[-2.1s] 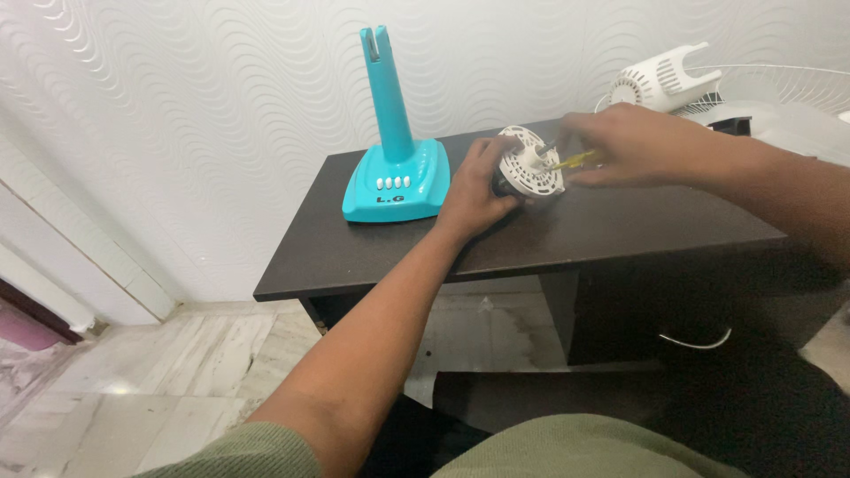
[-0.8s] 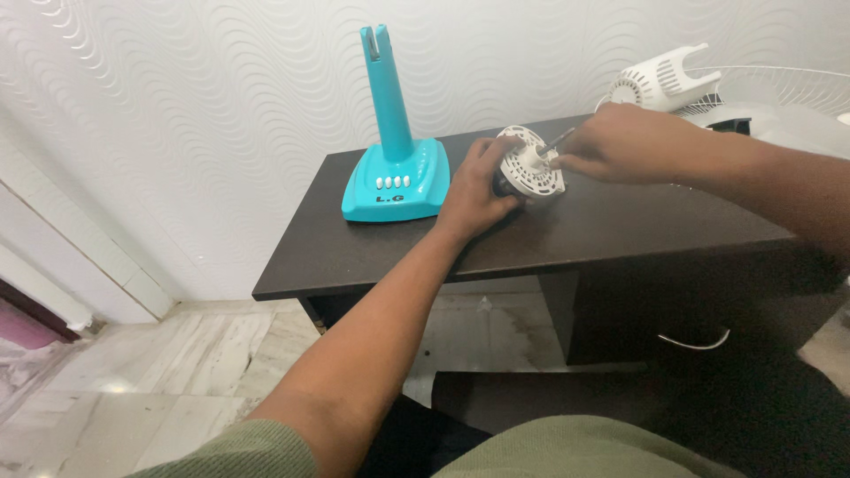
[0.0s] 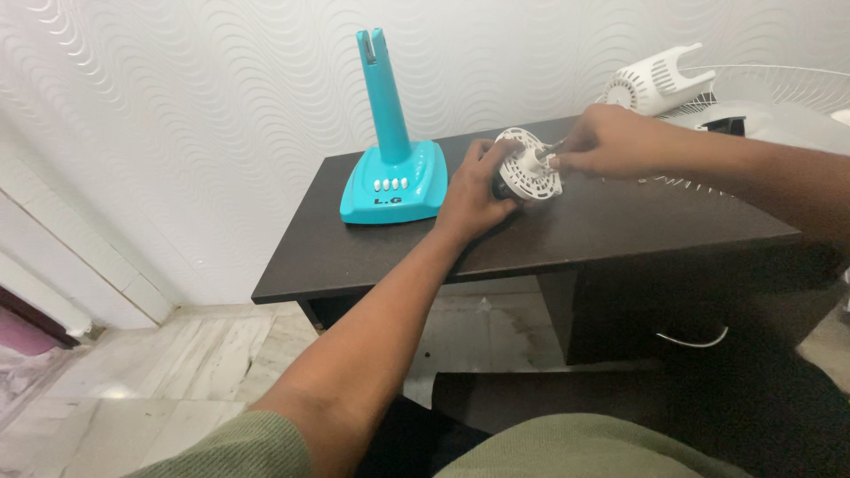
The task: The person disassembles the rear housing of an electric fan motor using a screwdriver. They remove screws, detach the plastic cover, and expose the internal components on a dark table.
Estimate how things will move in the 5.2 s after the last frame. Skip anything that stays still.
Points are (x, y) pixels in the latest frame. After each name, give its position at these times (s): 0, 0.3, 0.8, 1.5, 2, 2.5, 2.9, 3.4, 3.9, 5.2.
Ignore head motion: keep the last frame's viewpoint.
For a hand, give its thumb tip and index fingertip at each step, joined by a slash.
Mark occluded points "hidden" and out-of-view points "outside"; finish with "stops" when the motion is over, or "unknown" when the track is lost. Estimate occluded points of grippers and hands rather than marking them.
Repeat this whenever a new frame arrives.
fan motor with white vented cover: (525, 167) (527, 166) (528, 165) (527, 164) (528, 165) (520, 159) (507, 149) (508, 154) stops
yellow screwdriver: (571, 163) (575, 166) (569, 162) (574, 162) (574, 162) (617, 166) (593, 208) stops
left hand: (519, 203)/(519, 146) (522, 198)/(519, 143) (523, 199)/(518, 144) (522, 198)/(521, 142) (520, 201)/(522, 146) (510, 195)/(504, 139) (517, 181)/(487, 130) (520, 186)/(488, 134) stops
right hand: (559, 167)/(566, 164) (565, 188)/(576, 177) (576, 169)/(566, 157) (561, 168)/(566, 163) (569, 162)/(586, 175) (631, 168)/(620, 176) (596, 185)/(601, 181) (591, 191)/(591, 172) (589, 189)/(591, 186) (654, 194)/(647, 183)

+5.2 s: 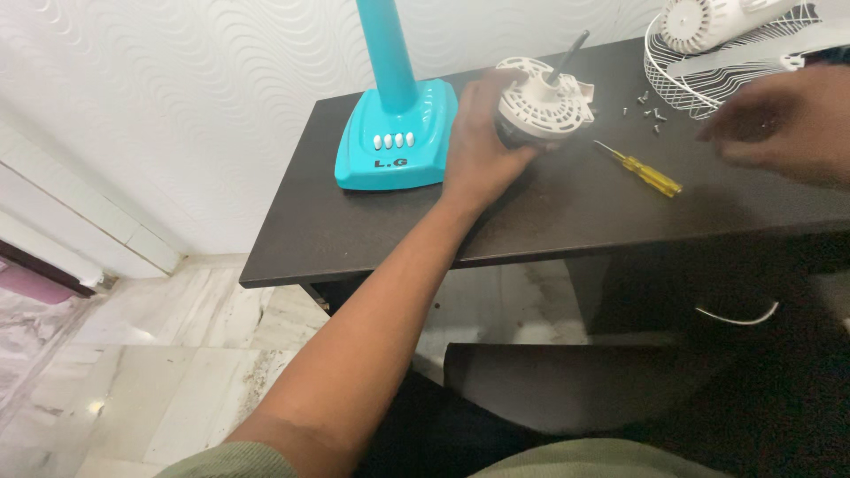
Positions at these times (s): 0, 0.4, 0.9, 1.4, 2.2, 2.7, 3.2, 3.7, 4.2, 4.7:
right hand: (720, 144)/(711, 130) (702, 164)/(680, 148) (661, 74)/(651, 60) (648, 17)/(619, 10) (635, 42)/(632, 32) (631, 70)/(629, 64) (614, 88)/(609, 75) (604, 74)/(607, 56) (594, 80)/(598, 60) (627, 58)/(618, 45)

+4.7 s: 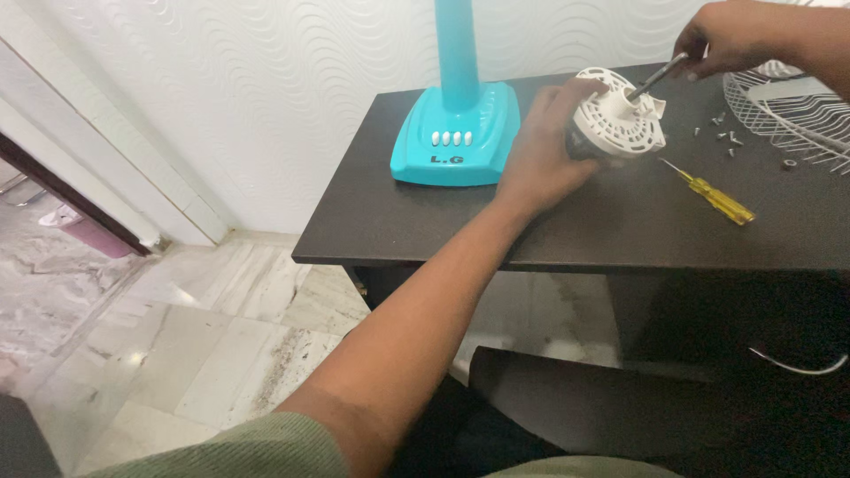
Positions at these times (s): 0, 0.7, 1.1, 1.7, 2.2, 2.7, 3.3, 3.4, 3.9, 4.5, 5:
fan motor with white vented cover: (615, 117) (613, 119) (614, 117) (617, 118) (616, 116) (615, 118) (606, 105) (599, 102) (589, 96) (592, 86) (601, 90)
left hand: (612, 166)/(601, 86) (601, 166)/(603, 89) (604, 167)/(603, 89) (608, 166)/(607, 90) (611, 167)/(604, 90) (612, 166)/(602, 90) (614, 149)/(581, 76) (612, 145)/(574, 77) (614, 141)/(546, 48) (614, 132)/(545, 44) (621, 136)/(565, 52)
right hand: (695, 77)/(686, 62) (721, 139)/(719, 135) (717, 134)/(705, 130) (689, 82)/(683, 64) (672, 97)/(667, 80) (691, 92)/(679, 71) (741, 164)/(728, 151) (735, 172)/(726, 165) (724, 162)/(723, 157) (730, 163)/(731, 160) (720, 172)/(718, 170)

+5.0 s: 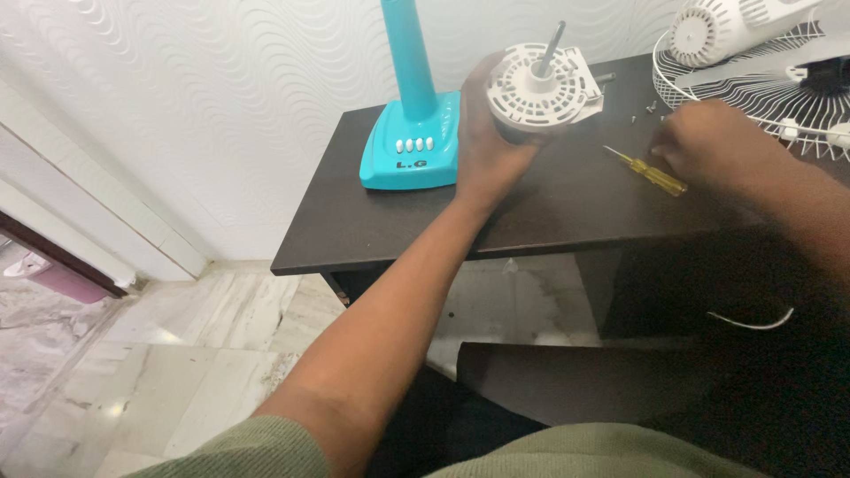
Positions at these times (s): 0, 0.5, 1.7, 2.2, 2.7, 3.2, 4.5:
fan motor with white vented cover: (538, 89) (537, 92) (569, 123) (543, 113) (551, 122) (554, 122) (542, 115)
small metal screw: hidden hidden (617, 99) (599, 99) (576, 100) (571, 101) (563, 103)
left hand: (563, 129)/(501, 57) (565, 131)/(497, 55) (560, 164)/(546, 93) (557, 152)/(510, 93) (567, 160)/(520, 103) (556, 163)/(524, 89) (555, 154)/(503, 91)
right hand: (662, 154)/(661, 153) (660, 158)/(656, 151) (627, 111)/(624, 97) (612, 109)/(606, 95) (590, 101)/(583, 87) (580, 96)/(575, 88) (569, 103)/(571, 98)

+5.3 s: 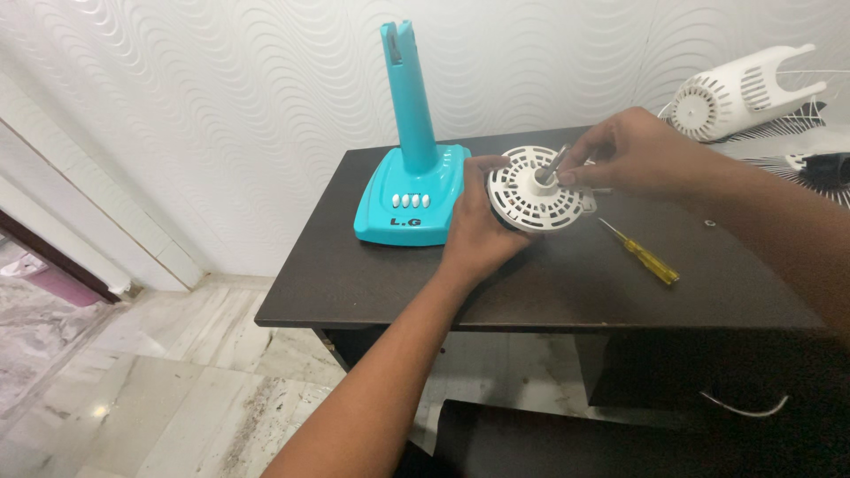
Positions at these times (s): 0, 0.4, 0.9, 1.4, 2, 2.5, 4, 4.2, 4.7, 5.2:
fan motor with white vented cover: (537, 190) (536, 189) (536, 190) (535, 186) (536, 190) (536, 190) (524, 172) (517, 145) (530, 166) (538, 175)
yellow screwdriver: (640, 252) (640, 252) (640, 252) (640, 252) (640, 252) (640, 252) (640, 252) (636, 245) (624, 158) (619, 161)
left hand: (548, 226)/(501, 163) (548, 229)/(501, 164) (549, 226)/(502, 164) (543, 226)/(500, 163) (544, 225)/(503, 163) (546, 228)/(502, 164) (541, 210)/(489, 149) (531, 187)/(480, 125) (535, 201)/(502, 142) (539, 206)/(511, 150)
right hand: (568, 183)/(569, 176) (566, 184)/(567, 176) (561, 185)/(562, 178) (564, 186)/(568, 173) (570, 196)/(572, 174) (569, 192)/(571, 178) (614, 226)/(643, 213) (632, 258)/(652, 247) (629, 167)/(625, 158) (623, 171)/(616, 159)

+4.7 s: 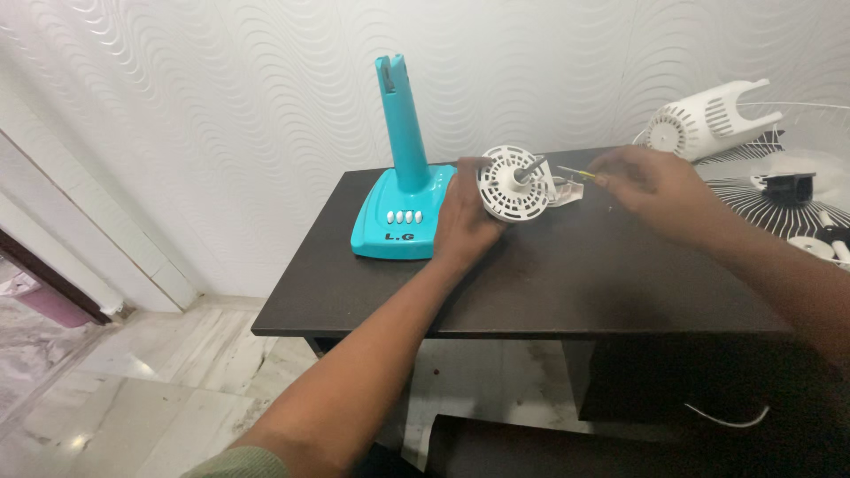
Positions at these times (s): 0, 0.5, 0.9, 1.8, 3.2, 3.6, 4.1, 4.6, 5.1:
yellow screwdriver: (595, 178) (590, 182) (577, 179) (573, 169) (563, 179) (559, 179) (570, 175) (562, 180) (564, 179)
right hand: (602, 186)/(600, 178) (597, 190)/(591, 179) (584, 184)/(580, 173) (576, 175)/(588, 161) (568, 179)/(597, 174) (568, 183)/(590, 173) (569, 191)/(580, 171) (564, 187)/(588, 179) (569, 187)/(587, 177)

